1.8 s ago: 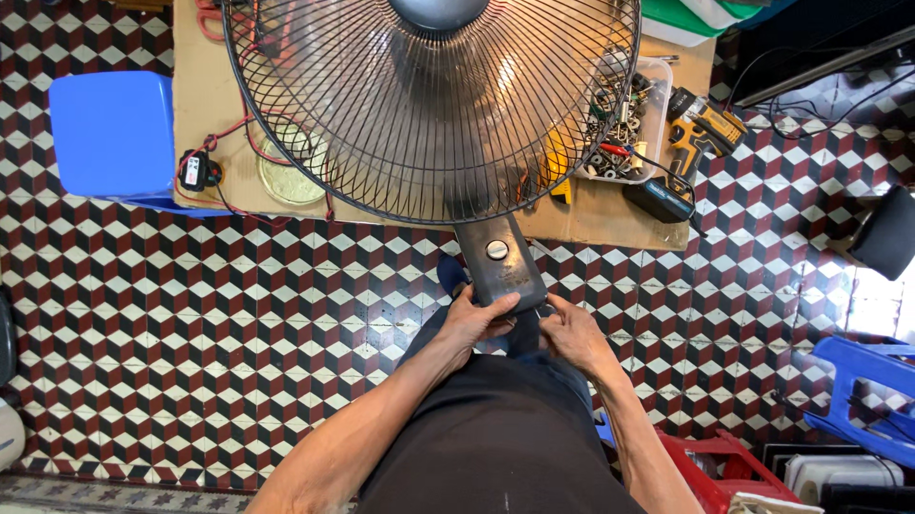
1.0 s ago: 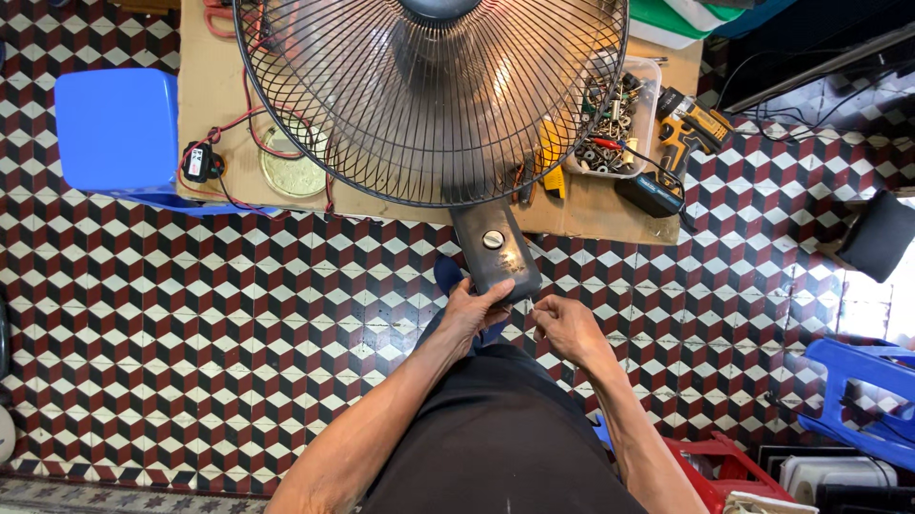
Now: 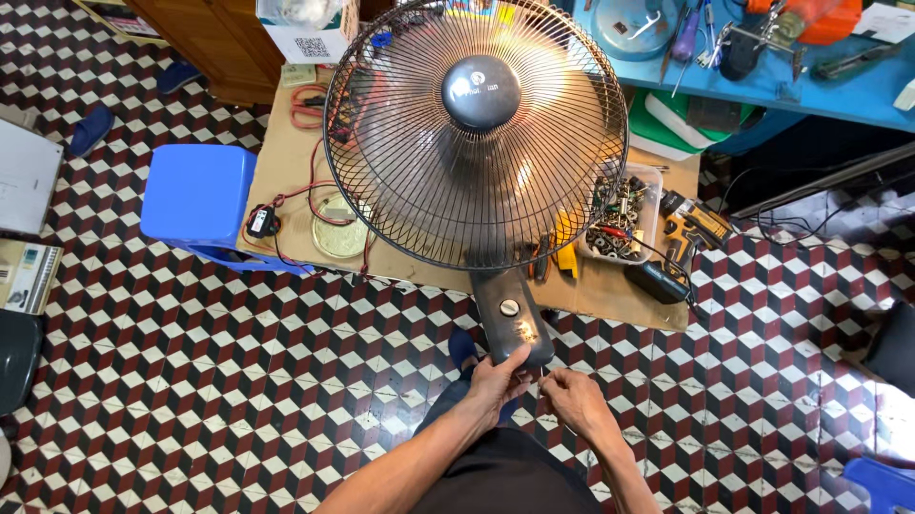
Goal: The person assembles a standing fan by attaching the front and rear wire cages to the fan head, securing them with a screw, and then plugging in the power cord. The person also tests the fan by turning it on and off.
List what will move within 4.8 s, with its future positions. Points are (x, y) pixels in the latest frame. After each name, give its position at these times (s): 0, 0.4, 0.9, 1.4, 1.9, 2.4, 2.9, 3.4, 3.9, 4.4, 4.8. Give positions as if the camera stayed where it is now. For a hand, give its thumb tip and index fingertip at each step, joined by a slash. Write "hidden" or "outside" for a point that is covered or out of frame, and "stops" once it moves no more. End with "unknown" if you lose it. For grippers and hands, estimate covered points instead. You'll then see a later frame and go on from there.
black electric fan with wire cage: (479, 154) (479, 152) (480, 154) (475, 149) (474, 149) (477, 149) (475, 147) (461, 63) (464, 46) (469, 50) (470, 40)
left hand: (525, 348)/(522, 356) (526, 349)/(521, 355) (525, 349)/(519, 356) (524, 348)/(514, 356) (525, 344)/(514, 355) (522, 355)/(511, 360) (418, 193)/(411, 163) outside outside outside outside
right hand: (544, 379)/(546, 398) (544, 382)/(546, 399) (548, 392)/(554, 407) (545, 383)/(548, 398) (556, 403)/(559, 416) (544, 372)/(545, 373) (603, 297)/(604, 281) (569, 97)/(610, 90) (580, 70)/(614, 59) (581, 80)/(611, 69) (587, 85)/(617, 75)

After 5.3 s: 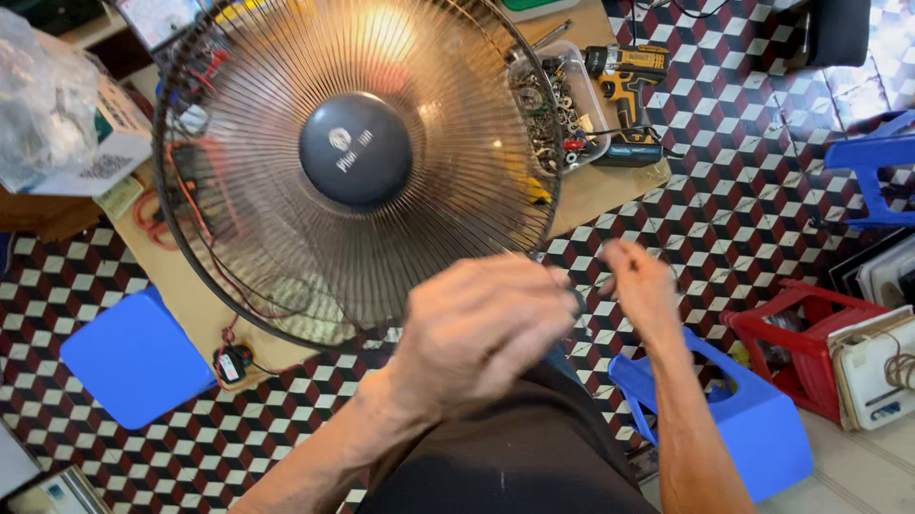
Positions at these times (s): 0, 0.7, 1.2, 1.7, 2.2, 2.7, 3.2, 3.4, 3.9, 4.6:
black electric fan with wire cage: (365, 171) (367, 183) (365, 179) (364, 176) (361, 168) (365, 198) stops
left hand: (543, 322)/(540, 305) (550, 317)/(546, 315) (547, 312)/(547, 311) (548, 312)/(547, 311) (548, 314)/(550, 318) (613, 280)/(596, 295) (702, 188)/(697, 168) (740, 170)/(725, 150) (791, 32)/(770, 24) outside
right hand: (612, 250)/(602, 244) (592, 318)/(581, 302) (602, 328)/(592, 308) (598, 331)/(594, 322) (605, 335)/(595, 321) (638, 253)/(630, 236) (751, 171)/(734, 162) (814, 130)/(791, 125) outside outside

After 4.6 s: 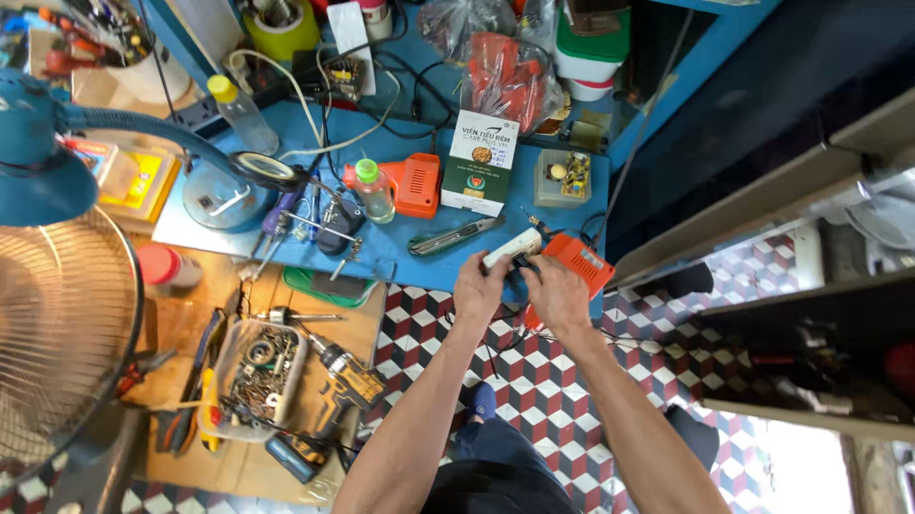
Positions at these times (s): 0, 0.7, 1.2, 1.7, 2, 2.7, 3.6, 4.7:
black power cord with alligator clips: (307, 440) (483, 341) (497, 343) (444, 359) (396, 394) (310, 388) (312, 379) (302, 380)
left hand: (506, 261)/(485, 254) (502, 252)/(492, 247) (502, 253)/(490, 245) (407, 407)/(401, 394) (264, 508)/(274, 492) (217, 399)/(234, 404) (211, 403)/(213, 415) (193, 403)/(194, 415)
right hand: (524, 272)/(532, 260) (520, 271)/(529, 265) (542, 293)/(541, 286) (443, 391)/(437, 360) (344, 408)/(349, 413) (207, 420)/(242, 419) (228, 399)/(251, 393) (203, 410)/(211, 408)

